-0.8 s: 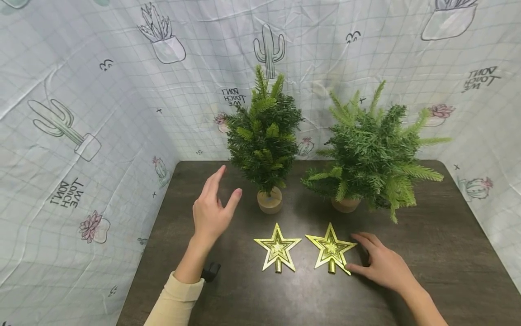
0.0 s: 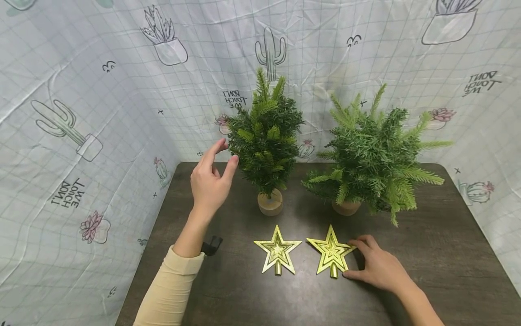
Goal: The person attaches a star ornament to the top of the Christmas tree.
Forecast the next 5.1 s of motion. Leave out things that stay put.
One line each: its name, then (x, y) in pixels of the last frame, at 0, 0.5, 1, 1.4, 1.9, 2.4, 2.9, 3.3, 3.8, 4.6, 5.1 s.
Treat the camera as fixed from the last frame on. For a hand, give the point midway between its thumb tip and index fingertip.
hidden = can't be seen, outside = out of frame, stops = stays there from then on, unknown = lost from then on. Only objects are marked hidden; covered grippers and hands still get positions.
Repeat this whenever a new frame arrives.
gold star tree topper: (332, 251) (333, 250) (334, 249) (334, 247) (329, 245) (324, 242) (319, 235) (318, 228) (316, 215) (321, 196) (321, 178)
right hand: (351, 258) (351, 257) (349, 250) (350, 244) (350, 244) (350, 241) (349, 235) (350, 228) (352, 217) (362, 196) (362, 177)

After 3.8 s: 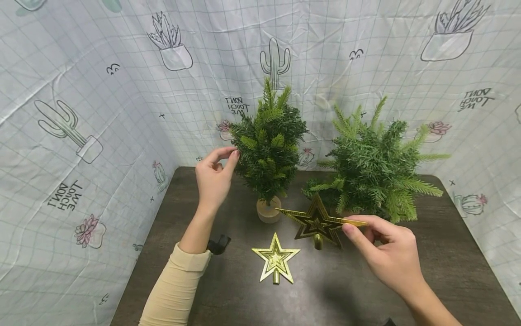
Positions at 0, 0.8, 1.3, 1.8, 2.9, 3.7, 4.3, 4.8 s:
gold star tree topper: (317, 223) (324, 204) (324, 186) (319, 168) (307, 126) (298, 89) (287, 60) (278, 41)
right hand: (353, 225) (365, 205) (365, 186) (363, 168) (347, 122) (339, 85) (331, 52) (322, 37)

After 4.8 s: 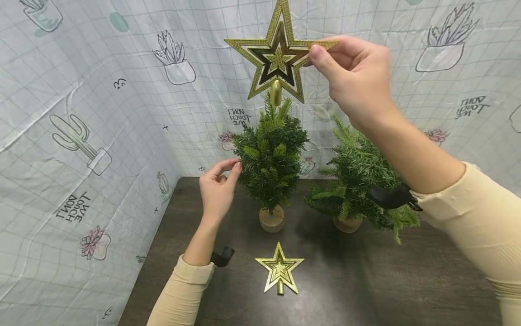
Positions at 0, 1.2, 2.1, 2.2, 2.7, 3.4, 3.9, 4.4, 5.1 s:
gold star tree topper: (278, 58) (270, 46) (269, 58) (270, 60) stops
left hand: (250, 162) (250, 163) (248, 160) (248, 160) (250, 159) (247, 155) (244, 162) (245, 179) (251, 203)
right hand: (319, 53) (309, 40) (306, 50) (305, 50) (305, 50) (315, 44) (346, 38) (380, 55) (414, 87)

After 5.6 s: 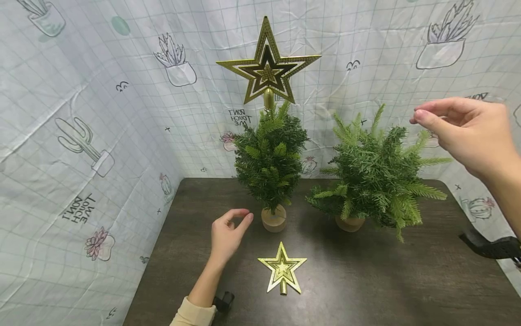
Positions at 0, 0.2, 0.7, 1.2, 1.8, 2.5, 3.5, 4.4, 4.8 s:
left hand: (260, 213) (261, 217) (267, 224) (274, 232) (284, 252) (289, 267) (286, 270) (288, 265) (288, 262)
right hand: (421, 118) (425, 125) (427, 144) (421, 153) (419, 158) stops

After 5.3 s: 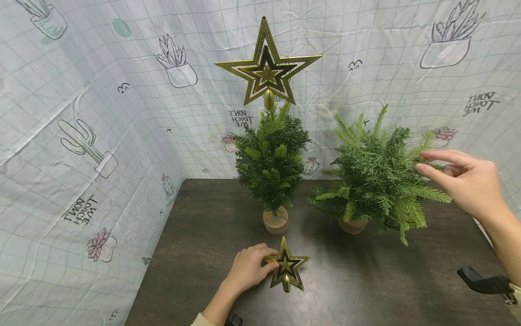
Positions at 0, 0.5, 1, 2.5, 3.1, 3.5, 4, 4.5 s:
gold star tree topper: (287, 265) (289, 263) (291, 259) (301, 241) (307, 232) (314, 223) (322, 213) (333, 205)
left hand: (289, 259) (289, 260) (289, 259) (295, 239) (298, 230) (304, 222) (312, 213) (320, 205)
right hand: (426, 161) (429, 167) (430, 170) stops

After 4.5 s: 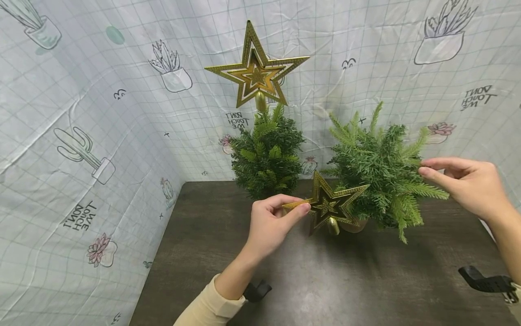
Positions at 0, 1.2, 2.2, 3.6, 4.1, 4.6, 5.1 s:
gold star tree topper: (329, 205) (348, 177) (372, 138) (400, 97) (402, 97) stops
left hand: (316, 205) (336, 176) (357, 137) (385, 97) (389, 96) stops

